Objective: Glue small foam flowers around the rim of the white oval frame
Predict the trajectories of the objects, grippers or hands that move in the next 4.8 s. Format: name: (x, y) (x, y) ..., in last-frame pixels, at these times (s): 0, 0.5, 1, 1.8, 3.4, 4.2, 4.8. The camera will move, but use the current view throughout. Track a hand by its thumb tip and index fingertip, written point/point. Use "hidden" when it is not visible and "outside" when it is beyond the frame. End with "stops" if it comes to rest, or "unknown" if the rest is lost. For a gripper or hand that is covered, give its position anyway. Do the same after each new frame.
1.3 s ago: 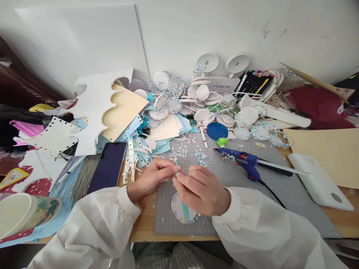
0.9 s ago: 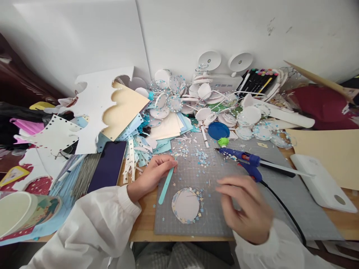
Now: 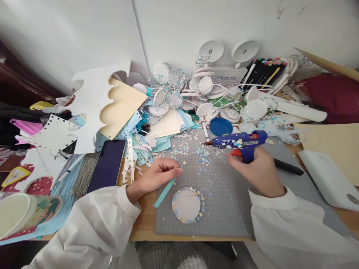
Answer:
teal tweezers: (167, 190) (168, 190) (168, 191) (169, 191) (169, 191) (174, 190) (209, 158)
blue hot glue gun: (242, 142) (220, 152) (219, 153) (218, 154) (257, 159) stops
tiny cream foam flower: (184, 163) (185, 164) (184, 165) (185, 165) (183, 163) (187, 171) (191, 178)
left hand: (183, 169)/(173, 181) (185, 171)/(171, 183) (185, 172)/(168, 180) (185, 172)/(168, 180) (184, 170)/(175, 183) (179, 161)/(163, 175) (184, 195)/(177, 199)
right hand: (227, 154)/(241, 159) (215, 162)/(224, 165) (217, 163)/(223, 166) (216, 163)/(222, 165) (257, 173)/(272, 170) (179, 175)/(172, 175) (203, 163)/(202, 164)

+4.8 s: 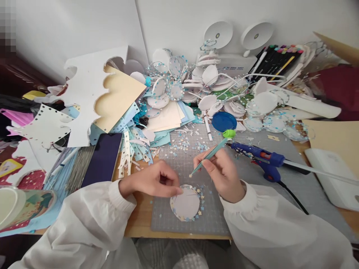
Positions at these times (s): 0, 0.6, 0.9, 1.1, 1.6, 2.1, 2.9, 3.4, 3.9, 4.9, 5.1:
teal tweezers: (210, 155) (205, 159) (204, 159) (204, 159) (203, 160) (203, 160) (199, 161) (198, 161) (198, 161) (209, 148) (208, 149)
white oval frame with flowered rim: (186, 203) (190, 202) (187, 197) (186, 196) (186, 196) (187, 196) (187, 195) (187, 197) (186, 197) (188, 199) (190, 203)
right hand: (204, 160)/(203, 161) (200, 163)/(199, 166) (200, 164)/(198, 167) (199, 165)/(197, 168) (198, 165)/(196, 168) (198, 165)/(196, 166) (194, 164)/(195, 167) (194, 163)/(194, 167) (193, 165)/(194, 169) (202, 153)/(200, 153) (204, 154)/(201, 149)

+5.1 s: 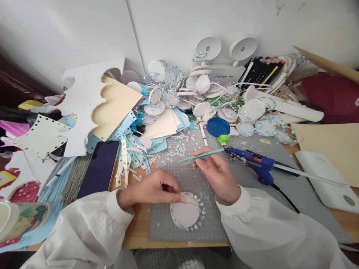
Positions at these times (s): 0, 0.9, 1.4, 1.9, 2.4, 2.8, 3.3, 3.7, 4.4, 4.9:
teal tweezers: (203, 155) (201, 163) (198, 167) (198, 169) (200, 168) (200, 168) (209, 162) (198, 180) (212, 156) (228, 145)
white oval frame with flowered rim: (186, 211) (189, 199) stops
left hand: (185, 201)/(174, 202) (177, 170)/(175, 173) (173, 166)/(170, 173) (176, 169)/(170, 175) (177, 169)/(171, 175) (179, 176)/(172, 179) (176, 171)/(171, 176) (171, 159)/(172, 169) (169, 156)/(169, 159) (171, 159)/(169, 164)
right hand: (199, 160)/(196, 156) (195, 170)/(193, 164) (192, 172)/(190, 165) (194, 175)/(192, 169) (196, 173)/(195, 168) (196, 171)/(194, 169) (208, 157)/(208, 164) (192, 185)/(192, 186) (210, 151)/(210, 156) (220, 146)/(218, 146)

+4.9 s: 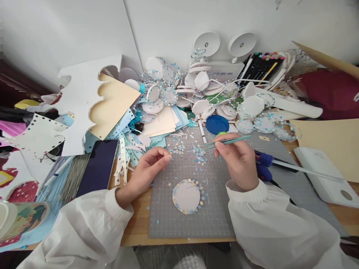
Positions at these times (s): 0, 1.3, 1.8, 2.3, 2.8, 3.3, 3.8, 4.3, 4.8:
teal tweezers: (227, 142) (217, 150) (208, 156) (220, 152) (214, 152) (206, 156) (210, 156) (206, 158) (214, 152)
tiny white foam flower: hidden hidden hidden (194, 164) (191, 163) (184, 170) (188, 167) (184, 169) (196, 159)
left hand: (170, 156)/(168, 161) (168, 154)/(165, 163) (168, 154)/(165, 163) (168, 156)/(164, 164) (170, 158)/(171, 167) (183, 173)/(184, 174) (180, 165)/(178, 166) (183, 172)/(182, 174) (169, 153)/(167, 165)
right hand: (218, 143)/(216, 143) (207, 154)/(211, 157) (204, 158)/(207, 163) (211, 152)/(216, 154) (209, 152)/(212, 155) (205, 155)/(208, 157) (206, 155)/(210, 158) (201, 157)/(205, 159) (213, 150)/(218, 152)

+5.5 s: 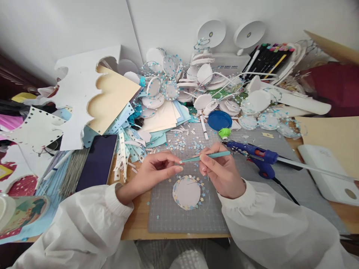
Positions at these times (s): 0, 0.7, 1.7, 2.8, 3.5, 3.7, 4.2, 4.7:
teal tweezers: (206, 157) (206, 158) (206, 159) (174, 164) (164, 186) (164, 185) (165, 188) (167, 190)
blue hot glue gun: (257, 154) (257, 154) (257, 154) (257, 154) (257, 154) (256, 156) (226, 140) (215, 148)
tiny white foam flower: (181, 162) (180, 163) (181, 167) hidden (175, 155) (176, 154) (177, 157) (179, 160)
left hand: (183, 168)/(182, 166) (182, 166)/(179, 170) (182, 169)/(180, 173) (175, 165)/(157, 177) (173, 169)/(159, 175) (174, 169)/(159, 175) (175, 172)/(162, 179) (177, 175)/(163, 181)
right hand: (202, 156)/(210, 159) (202, 157)/(209, 161) (201, 157)/(207, 159) (173, 185)/(172, 194) (257, 174)/(268, 164) (247, 163)/(253, 157) (218, 151)/(227, 155) (211, 159)/(216, 161)

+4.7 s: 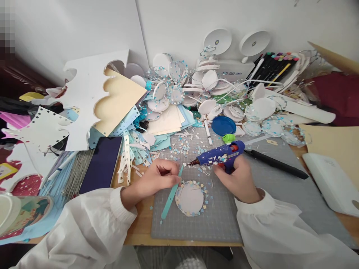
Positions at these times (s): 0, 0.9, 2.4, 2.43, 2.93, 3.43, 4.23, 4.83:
teal tweezers: (172, 194) (172, 195) (172, 196) (172, 196) (172, 195) (176, 194) (208, 171) (209, 160)
blue hot glue gun: (222, 154) (221, 155) (223, 158) (225, 157) (261, 162) (263, 164) stops
tiny white foam flower: (184, 164) (186, 164) (184, 166) (185, 166) (184, 164) (183, 161) (187, 172) (191, 182)
left hand: (182, 179)/(167, 185) (182, 180)/(167, 184) (182, 181)/(168, 185) (182, 181)/(168, 185) (182, 181)/(167, 187) (182, 175)/(177, 185) (184, 169)/(182, 186) (187, 187)/(177, 196)
right hand: (215, 164)/(221, 166) (217, 163)/(222, 167) (218, 163)/(224, 168) (218, 162)/(224, 167) (252, 166)/(259, 163) (262, 198)/(264, 195) (201, 168)/(197, 169) (207, 162)/(205, 162)

